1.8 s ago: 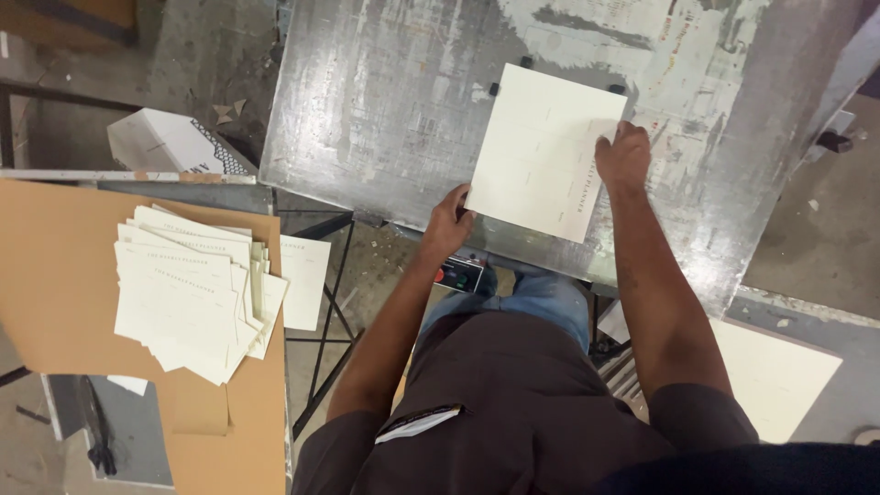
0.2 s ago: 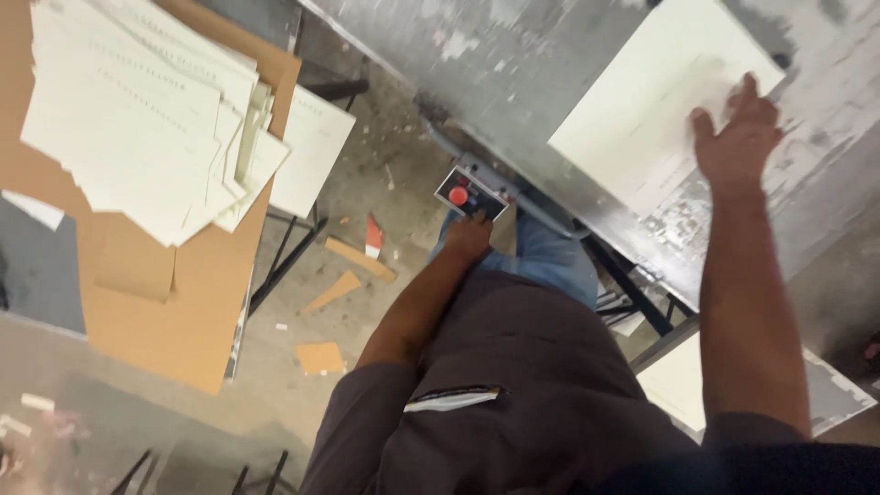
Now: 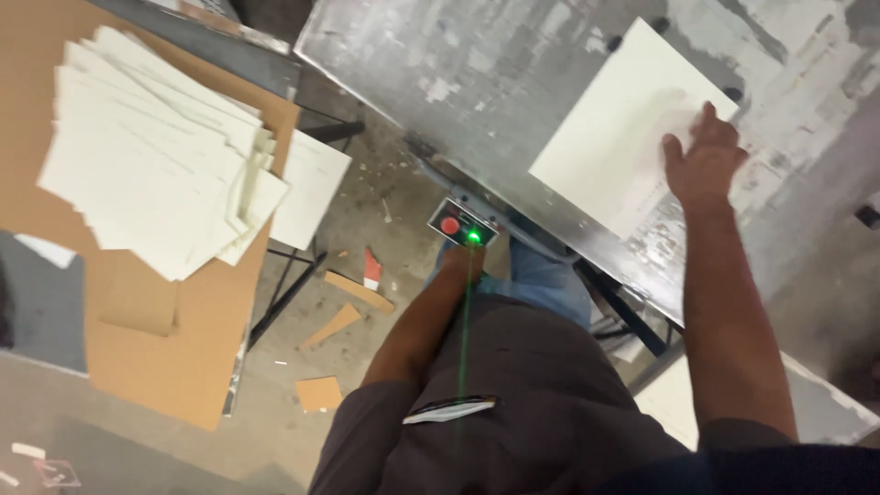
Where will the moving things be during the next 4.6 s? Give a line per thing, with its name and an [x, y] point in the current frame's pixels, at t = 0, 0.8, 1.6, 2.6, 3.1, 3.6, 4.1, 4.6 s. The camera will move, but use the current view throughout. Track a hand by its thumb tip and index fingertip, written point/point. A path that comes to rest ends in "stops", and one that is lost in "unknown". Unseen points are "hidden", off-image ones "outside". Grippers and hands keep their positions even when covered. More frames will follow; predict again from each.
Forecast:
cream printed planner sheets: [633, 129] [633, 129] [633, 129] [633, 129] [645, 119] [656, 120] [615, 170] [449, 57]
left hand: [481, 267]/[480, 255] [418, 255]/[414, 248] [406, 231]/[408, 220] [637, 192]/[622, 157] [635, 166]/[612, 145] [620, 174]/[615, 159] [591, 216]/[589, 211] [418, 182]/[410, 170]

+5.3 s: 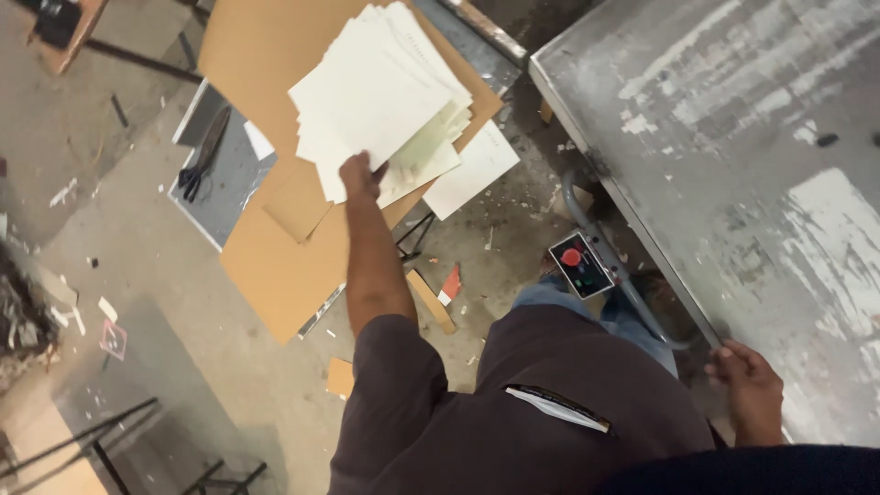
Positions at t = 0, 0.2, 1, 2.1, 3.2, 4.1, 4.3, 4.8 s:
cream printed planner sheets: [371, 99] [418, 170] stops
cream printed planner sheets: hidden hidden outside outside [793, 329] [727, 303] [753, 292] [804, 328]
left hand: [369, 147]/[367, 149] [372, 126]/[365, 126] [534, 273]/[543, 266] [512, 265]/[516, 256] [675, 271]/[668, 296] [620, 290]/[607, 300] [664, 275]/[658, 255] [728, 247]/[741, 239]
right hand: [726, 355]/[724, 346] [727, 368]/[727, 360] [729, 476]/outside outside [758, 402]/[759, 391] [723, 338]/[737, 325] [748, 370]/[759, 363] [834, 396]/[852, 388]

